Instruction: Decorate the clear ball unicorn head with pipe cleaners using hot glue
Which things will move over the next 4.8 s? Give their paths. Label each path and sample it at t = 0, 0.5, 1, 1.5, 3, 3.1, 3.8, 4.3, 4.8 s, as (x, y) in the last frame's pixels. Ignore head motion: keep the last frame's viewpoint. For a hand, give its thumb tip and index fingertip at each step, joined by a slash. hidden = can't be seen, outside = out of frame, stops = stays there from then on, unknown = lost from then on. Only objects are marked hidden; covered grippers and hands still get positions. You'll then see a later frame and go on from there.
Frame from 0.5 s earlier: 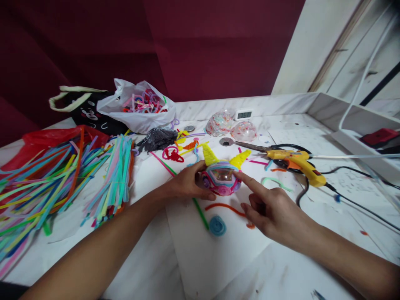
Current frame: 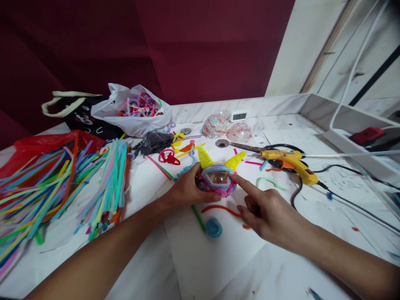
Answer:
clear ball unicorn head with yellow ears: (217, 178) (219, 178) (226, 182) stops
left hand: (219, 199)/(212, 169) (223, 195)/(214, 170) (230, 201)/(219, 172) (228, 202)/(218, 173) stops
right hand: (241, 208)/(229, 175) (243, 211)/(230, 176) (251, 216)/(237, 181) (251, 217)/(237, 180) (249, 219)/(237, 182) stops

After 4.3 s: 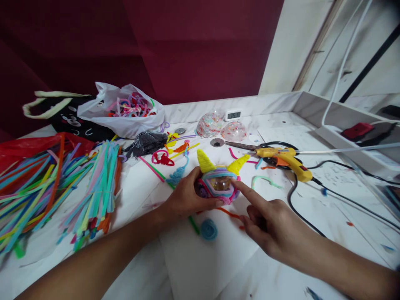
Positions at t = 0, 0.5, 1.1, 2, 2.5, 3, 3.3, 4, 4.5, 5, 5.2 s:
clear ball unicorn head with yellow ears: (219, 184) (219, 185) (218, 185) (219, 185) (217, 178) (223, 174) (231, 176) stops
left hand: (223, 204)/(213, 175) (223, 205)/(212, 175) (223, 205)/(214, 172) (224, 205)/(214, 173) (221, 198)/(211, 172) (229, 191)/(214, 172) (238, 196)/(220, 176) (239, 195)/(225, 169) stops
right hand: (243, 219)/(231, 181) (243, 218)/(232, 181) (243, 218)/(232, 181) (253, 211)/(239, 184) (272, 185)/(270, 185) (270, 184)/(268, 185) (276, 182)/(271, 180) (269, 189)/(265, 188) (267, 194)/(261, 190) stops

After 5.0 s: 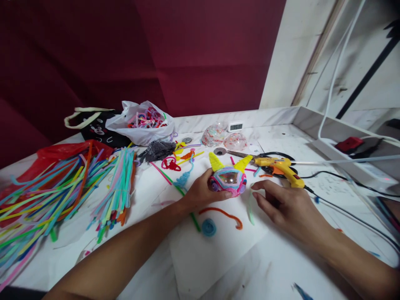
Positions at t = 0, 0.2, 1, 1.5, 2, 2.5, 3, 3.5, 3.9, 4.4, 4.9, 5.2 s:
light green pipe cleaner: (249, 206) (249, 206) (249, 206) (250, 208) (250, 213) (250, 220) (249, 202) (244, 199) (247, 200) (252, 205) (250, 201) (255, 199)
left hand: (233, 196)/(225, 174) (233, 195)/(225, 172) (212, 170)/(206, 160) (207, 171)/(202, 163) (203, 177)/(200, 173) (246, 231)/(243, 241) (228, 208)/(231, 213) (214, 202)/(216, 209) (210, 204)/(217, 204) (212, 214)/(221, 208) (205, 204)/(217, 197) (208, 203)/(215, 196)
right hand: (257, 197)/(252, 192) (257, 195)/(254, 191) (267, 186)/(263, 184) (263, 203)/(250, 202) (261, 205)/(261, 211) (261, 225)/(255, 222) (268, 206)/(257, 202) (275, 199)/(271, 202) (278, 202)/(270, 204) (291, 204)/(283, 205) (292, 202)/(283, 204) (297, 211)/(294, 210)

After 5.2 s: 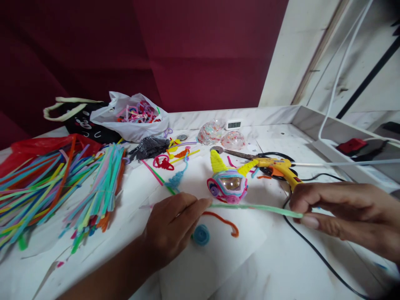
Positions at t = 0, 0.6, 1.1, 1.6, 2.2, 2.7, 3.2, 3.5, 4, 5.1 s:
light green pipe cleaner: (255, 208) (255, 230) (248, 274) (258, 273) (259, 271) (259, 274) (268, 239) (272, 226) stops
tangled red pipe cleaner: (162, 163) (162, 163) (162, 163) (162, 163) (162, 163) (162, 163) (162, 163) (162, 163) (163, 163) (180, 156)
left hand: (200, 211)/(209, 203) (212, 234)/(218, 230) (225, 285)/(236, 266) (227, 277)/(239, 262) (226, 272)/(234, 262) (230, 272)/(232, 263) (208, 229)/(211, 228) (159, 161)/(162, 155) (162, 161)/(160, 157) (115, 152)/(111, 149)

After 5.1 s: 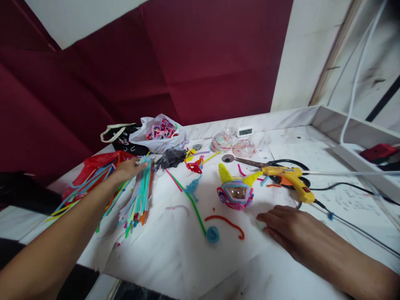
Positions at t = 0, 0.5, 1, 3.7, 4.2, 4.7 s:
long orange pipe cleaner: hidden hidden hidden (151, 190) (144, 184) (195, 103)
bundle of multicolored pipe cleaners: (140, 193) (147, 190) (155, 187) (153, 191) stops
right hand: (265, 226)/(255, 224) (266, 228)/(256, 229) (262, 233)/(254, 236) (263, 231)/(264, 243) (264, 232)/(263, 242) (280, 215)/(270, 193)

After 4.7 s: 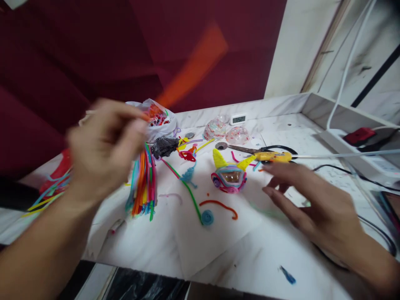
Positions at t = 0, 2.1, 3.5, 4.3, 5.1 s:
long orange pipe cleaner: (186, 75) hidden (238, 172) (251, 145) (249, 163)
left hand: (145, 125)/(147, 123) (212, 173)/(219, 168) (213, 170)/(216, 170) (213, 167)/(209, 162) (219, 172)/(224, 161)

